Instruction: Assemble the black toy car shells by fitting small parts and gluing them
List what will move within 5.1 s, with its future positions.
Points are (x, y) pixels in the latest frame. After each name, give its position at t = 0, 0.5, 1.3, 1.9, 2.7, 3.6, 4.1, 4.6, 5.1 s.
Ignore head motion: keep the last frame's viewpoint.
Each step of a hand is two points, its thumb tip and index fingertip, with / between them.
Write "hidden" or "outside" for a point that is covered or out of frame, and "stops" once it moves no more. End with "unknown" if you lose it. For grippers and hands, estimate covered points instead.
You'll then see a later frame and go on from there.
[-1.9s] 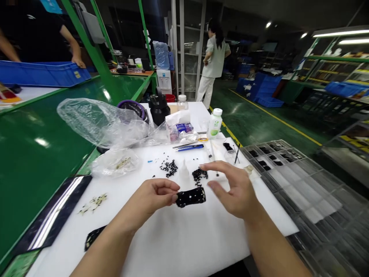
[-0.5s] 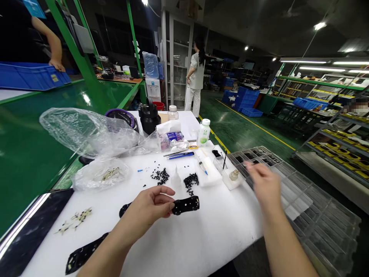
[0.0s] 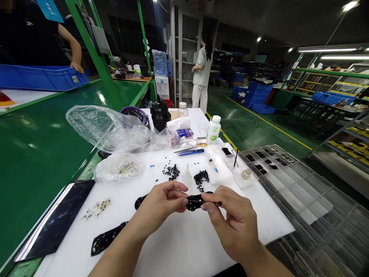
black toy car shell: (196, 202) (195, 203) (198, 199) (198, 202) (198, 204) (198, 212) (197, 212) (195, 209) (194, 215)
thin glue applicator stick: (206, 202) (205, 201) (264, 168) (251, 169) stops
left hand: (190, 199)/(186, 192) (190, 199)/(186, 192) (188, 198)/(184, 192) (187, 201)/(184, 193) (188, 200)/(186, 193) (155, 186)/(156, 185) (159, 173)/(160, 174) (161, 175)/(158, 177) (160, 173)/(161, 177)
right hand: (207, 208)/(199, 199) (207, 206)/(197, 199) (270, 169)/(266, 165) (203, 217)/(204, 189) (201, 212)/(202, 190) (201, 223)/(202, 208) (202, 222)/(201, 208) (196, 218)/(199, 207) (199, 225)/(196, 208)

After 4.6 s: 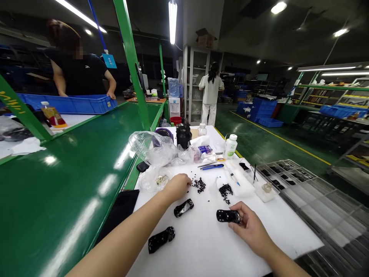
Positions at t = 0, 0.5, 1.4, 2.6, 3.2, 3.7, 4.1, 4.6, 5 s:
black toy car shell: (228, 216) (228, 222) (226, 187) (224, 192) (223, 192) (224, 194) (224, 197) stops
thin glue applicator stick: (274, 181) (274, 181) (274, 181) (274, 181) (274, 181) (276, 183) (275, 178) (236, 199) (233, 199)
small black plastic part: hidden (193, 183) (214, 189) (214, 194) (214, 194) hidden hidden hidden hidden
left hand: (192, 186)/(189, 188) (192, 184)/(192, 188) (213, 190)/(213, 193) (215, 191)/(210, 196) (216, 191)/(208, 194) (218, 193)/(209, 196) (218, 195)/(211, 199) stops
right hand: (231, 223)/(231, 214) (233, 230)/(228, 216) (229, 193)/(227, 181) (227, 198)/(226, 185) (226, 201)/(223, 185) (280, 184)/(280, 179) (281, 178)/(282, 178) (240, 205)/(238, 199) (238, 206)/(235, 200)

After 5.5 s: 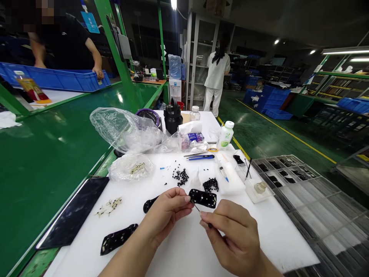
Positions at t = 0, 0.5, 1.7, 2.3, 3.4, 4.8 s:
black toy car shell: (202, 199) (202, 200) (197, 191) stops
thin glue applicator stick: (201, 214) (290, 187) (269, 184) stops
left hand: (193, 197)/(184, 197) (193, 197)/(184, 198) (186, 189)/(177, 191) (185, 189)/(177, 191) (185, 187)/(179, 188) (185, 190)/(178, 191)
right hand: (209, 221)/(199, 216) (300, 192)/(299, 191) (198, 202)/(196, 184) stops

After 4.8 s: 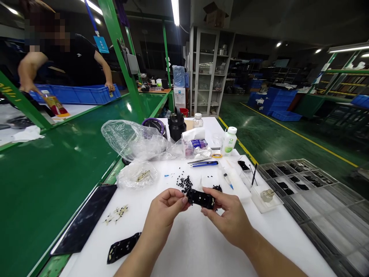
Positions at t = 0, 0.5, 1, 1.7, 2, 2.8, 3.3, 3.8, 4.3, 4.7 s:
left hand: (189, 198)/(182, 199) (190, 199)/(182, 202) (189, 197)/(182, 199) (186, 195)/(177, 194) (187, 197)/(180, 194) (189, 201)/(182, 203) (187, 196)/(184, 199) (189, 199)/(191, 205) (189, 197)/(193, 202) (188, 197)/(191, 204)

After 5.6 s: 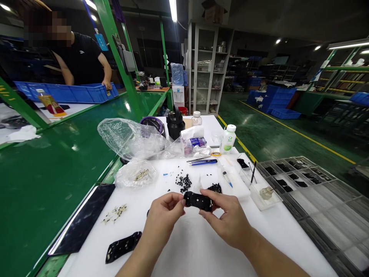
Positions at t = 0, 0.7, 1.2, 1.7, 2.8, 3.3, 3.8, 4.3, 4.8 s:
black toy car shell: (198, 201) (199, 198) (200, 199) (199, 199) (201, 201) (195, 206) (195, 210) (180, 238) (136, 221)
left hand: (188, 201)/(186, 205) (186, 197)/(187, 200) (187, 198)/(189, 204) (185, 197)/(188, 199) (182, 198)/(180, 181) (194, 212)/(195, 200) (196, 215)/(197, 202) (177, 246)/(182, 237) (140, 226)/(143, 216)
right hand: (203, 213)/(198, 193) (204, 210)/(200, 190) (204, 210)/(201, 191) (204, 210)/(200, 189) (204, 213)/(200, 192) (208, 205)/(201, 194) (206, 205)/(199, 198) (199, 229)/(190, 218) (200, 226)/(192, 221)

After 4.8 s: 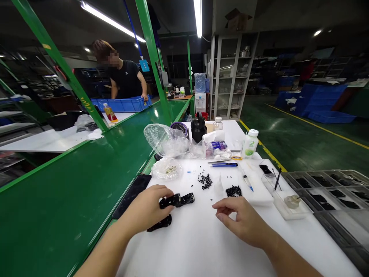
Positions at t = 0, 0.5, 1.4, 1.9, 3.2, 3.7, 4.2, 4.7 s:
black toy car shell: (170, 202) (178, 196) (174, 186) stops
black toy car shell: (160, 223) (160, 223) (177, 213) (211, 197) (210, 215) stops
white needle-tip glue bottle: (219, 189) (219, 189) (219, 189) (219, 189) (256, 190) (249, 200) stops
left hand: (172, 206)/(173, 200) (176, 198)/(182, 188) (186, 211)/(180, 216) (216, 190)/(211, 189) (219, 208)/(218, 212) stops
right hand: (220, 215)/(212, 210) (222, 214)/(213, 210) (240, 197)/(232, 198) (241, 195)/(236, 198) (245, 186)/(241, 188) (238, 198)/(232, 195) stops

